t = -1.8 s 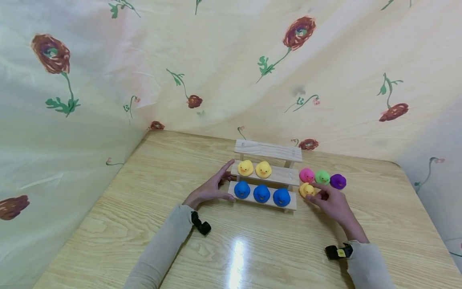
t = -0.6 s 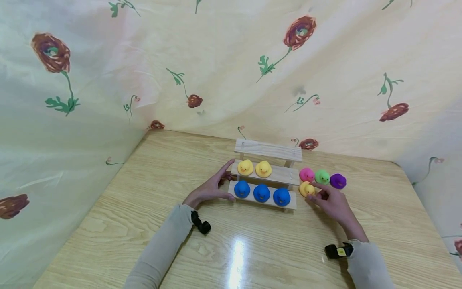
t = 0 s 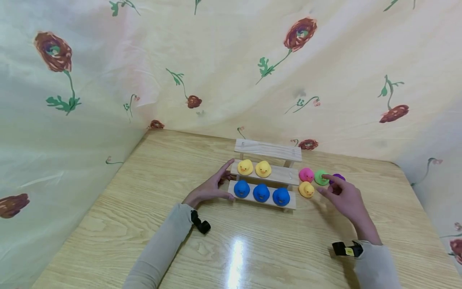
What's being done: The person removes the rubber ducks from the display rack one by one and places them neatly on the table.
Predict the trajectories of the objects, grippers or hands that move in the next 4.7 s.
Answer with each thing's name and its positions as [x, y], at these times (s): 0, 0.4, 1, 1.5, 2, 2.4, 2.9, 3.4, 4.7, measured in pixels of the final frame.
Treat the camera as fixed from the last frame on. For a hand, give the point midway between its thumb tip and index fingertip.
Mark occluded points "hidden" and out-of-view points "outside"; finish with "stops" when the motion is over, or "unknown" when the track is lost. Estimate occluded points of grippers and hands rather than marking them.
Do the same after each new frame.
yellow rubber duck: [263, 169] [263, 169] [263, 169] [263, 169] [263, 169] [263, 171] [262, 172] [264, 171] [285, 171]
right hand: [328, 182] [327, 175] [300, 168] [279, 166] [272, 168] [269, 171] [269, 174] [270, 173] [292, 174]

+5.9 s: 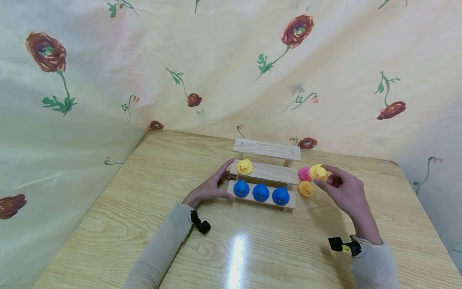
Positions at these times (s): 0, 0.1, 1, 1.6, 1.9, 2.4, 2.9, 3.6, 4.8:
yellow rubber duck: [318, 173] [320, 174] [326, 178] [324, 183] [324, 185] [323, 187] stops
right hand: [327, 174] [329, 175] [333, 180] [331, 185] [331, 186] [331, 189] [331, 188] [330, 177] [288, 160]

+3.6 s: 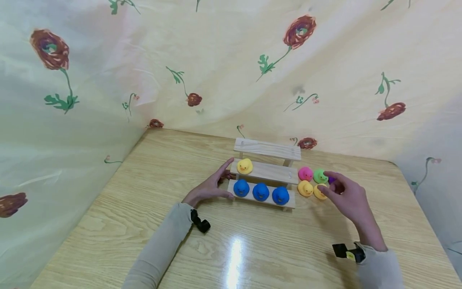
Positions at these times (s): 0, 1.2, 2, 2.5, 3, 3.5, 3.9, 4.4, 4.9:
yellow rubber duck: [245, 166] [245, 166] [245, 166] [244, 167] [243, 167] [246, 165] [250, 164] [261, 165] [276, 168]
right hand: [329, 180] [288, 163] [257, 162] [251, 165] [249, 167] [251, 165] [256, 162] [266, 167] [282, 172]

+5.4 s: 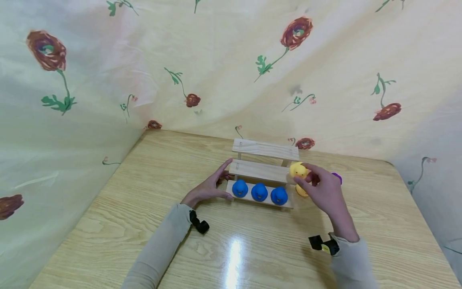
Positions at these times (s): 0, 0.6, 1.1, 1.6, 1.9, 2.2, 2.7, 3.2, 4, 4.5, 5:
yellow rubber duck: [298, 170] [321, 173] [332, 178] [337, 183] [338, 187] [337, 191] stops
right hand: [306, 172] [328, 174] [339, 177] [344, 184] [346, 187] [345, 191] [343, 192] [344, 194] [344, 186] [337, 180] [321, 182]

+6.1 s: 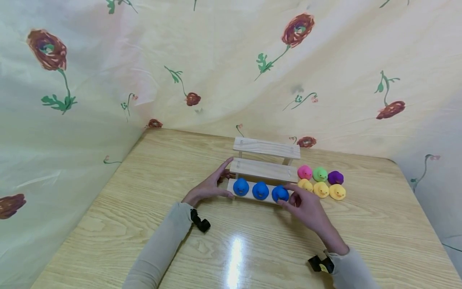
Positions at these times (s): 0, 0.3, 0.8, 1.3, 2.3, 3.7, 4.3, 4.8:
blue rubber duck: [280, 194] [280, 194] [280, 194] [290, 194] [304, 203] stops
right hand: [288, 196] [287, 197] [287, 197] [297, 197] [313, 205] [315, 203] [305, 195] [284, 188]

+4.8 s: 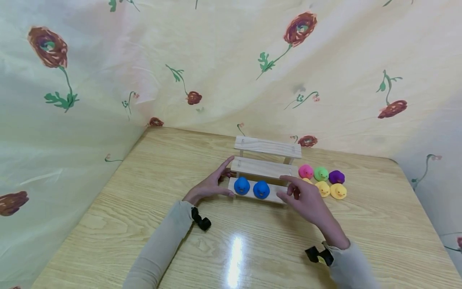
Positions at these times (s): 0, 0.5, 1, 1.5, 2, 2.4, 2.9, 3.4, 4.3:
blue rubber duck: [261, 189] [261, 189] [261, 190] [261, 191] [263, 189] [272, 189] [288, 189] [301, 190] [324, 198]
right hand: [286, 187] [273, 188] [268, 191] [268, 192] [270, 192] [279, 191] [295, 191] [309, 193] [331, 200]

